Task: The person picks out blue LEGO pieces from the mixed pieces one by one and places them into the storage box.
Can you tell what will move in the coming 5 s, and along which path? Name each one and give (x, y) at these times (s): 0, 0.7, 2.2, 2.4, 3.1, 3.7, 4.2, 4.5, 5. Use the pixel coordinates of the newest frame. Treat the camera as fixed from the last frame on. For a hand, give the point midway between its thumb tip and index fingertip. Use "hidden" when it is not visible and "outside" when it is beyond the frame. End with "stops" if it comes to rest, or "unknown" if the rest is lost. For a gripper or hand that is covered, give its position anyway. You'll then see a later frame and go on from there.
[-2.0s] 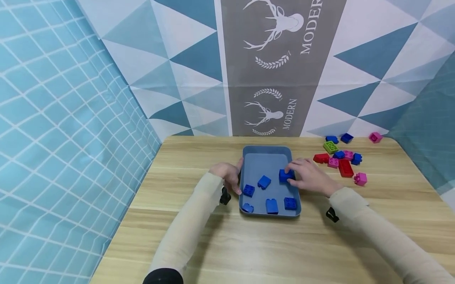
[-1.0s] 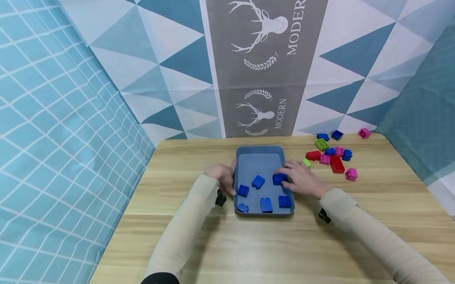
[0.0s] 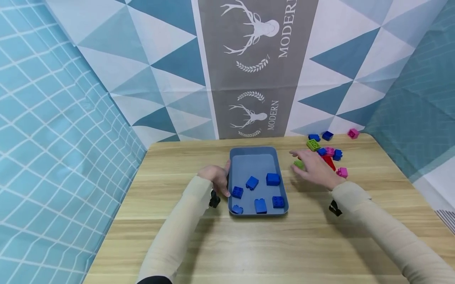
small blue square LEGO brick: (321, 151) (320, 152) (282, 150) (271, 154) (239, 171) stops
right hand: (289, 160) (318, 151) (279, 152) (266, 157) (235, 174) (232, 178) (257, 161) (284, 154) (329, 151)

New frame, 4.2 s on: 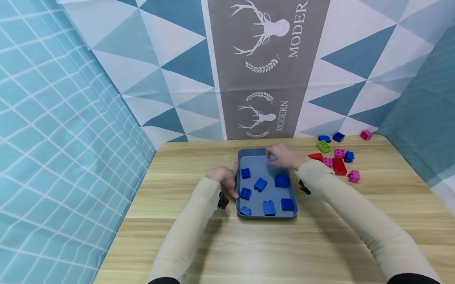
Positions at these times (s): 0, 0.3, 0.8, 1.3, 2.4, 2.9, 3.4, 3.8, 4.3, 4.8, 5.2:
blue square LEGO brick: (349, 157) (349, 157) (349, 157) (350, 156) (310, 145) (280, 155) (277, 163) stops
right hand: (265, 163) (293, 155) (340, 153) (347, 157) (306, 146) (276, 157) (272, 164) (274, 167) (274, 165) (288, 155) (332, 141)

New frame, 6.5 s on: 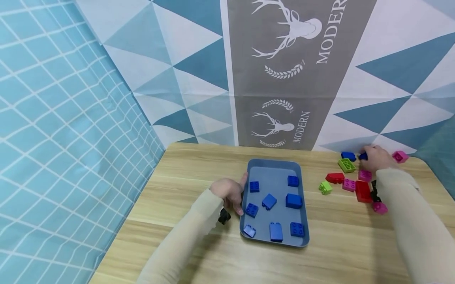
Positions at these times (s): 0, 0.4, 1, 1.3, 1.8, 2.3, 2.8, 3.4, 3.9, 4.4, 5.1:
dark blue square LEGO brick: (363, 156) (365, 160) (360, 157) (339, 157) (295, 166) (278, 177) (272, 184) stops
right hand: (363, 159) (364, 163) (354, 158) (332, 157) (290, 168) (271, 180) (265, 187) (262, 188) (263, 190) (277, 175) (340, 160)

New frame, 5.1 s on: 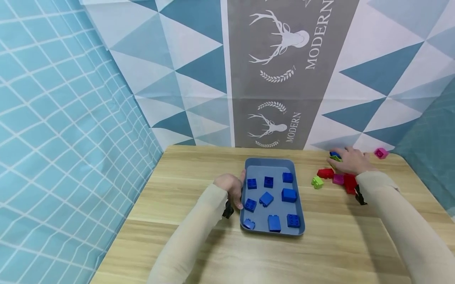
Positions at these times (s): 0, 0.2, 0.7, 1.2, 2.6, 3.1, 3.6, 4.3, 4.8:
oblong blue LEGO brick: (335, 154) (335, 154) (334, 154) hidden (295, 149) (278, 160) (268, 167) stops
right hand: (328, 156) (330, 156) (327, 155) (327, 157) (289, 157) (272, 169) (264, 173) stops

